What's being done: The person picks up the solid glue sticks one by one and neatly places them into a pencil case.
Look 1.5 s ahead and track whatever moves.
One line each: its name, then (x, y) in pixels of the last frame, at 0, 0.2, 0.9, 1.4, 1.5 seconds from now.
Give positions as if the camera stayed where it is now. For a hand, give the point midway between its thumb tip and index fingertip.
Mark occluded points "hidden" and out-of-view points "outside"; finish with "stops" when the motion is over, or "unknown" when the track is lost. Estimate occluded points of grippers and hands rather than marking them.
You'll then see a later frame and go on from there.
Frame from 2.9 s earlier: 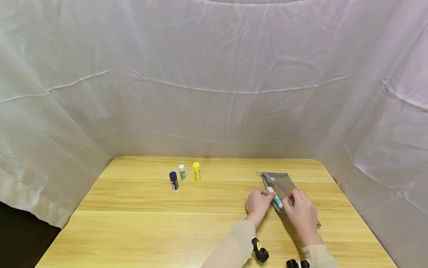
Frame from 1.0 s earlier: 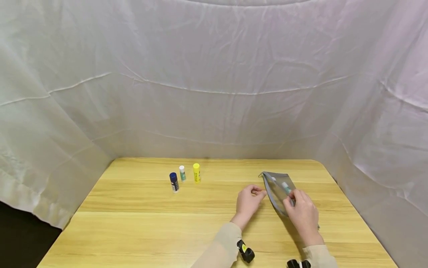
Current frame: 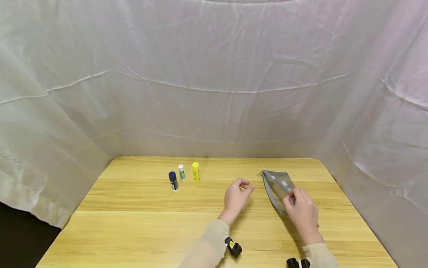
left hand: (253, 184) (250, 183) (237, 176) (224, 171) (221, 170)

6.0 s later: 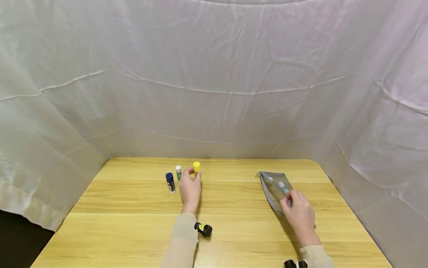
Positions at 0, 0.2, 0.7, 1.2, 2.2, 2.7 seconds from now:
yellow glue stick: (197, 170) (198, 170) (206, 170) (215, 172) (231, 176) (239, 180)
left hand: (199, 170) (200, 170) (208, 171) (217, 172) (232, 178) (241, 182)

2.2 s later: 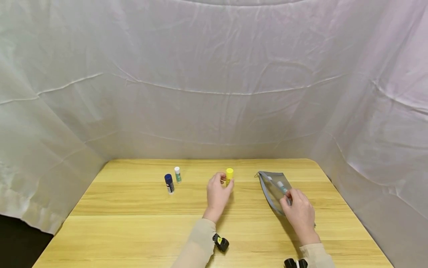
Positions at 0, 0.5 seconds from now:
yellow glue stick: (229, 176) (238, 180)
left hand: (231, 178) (239, 182)

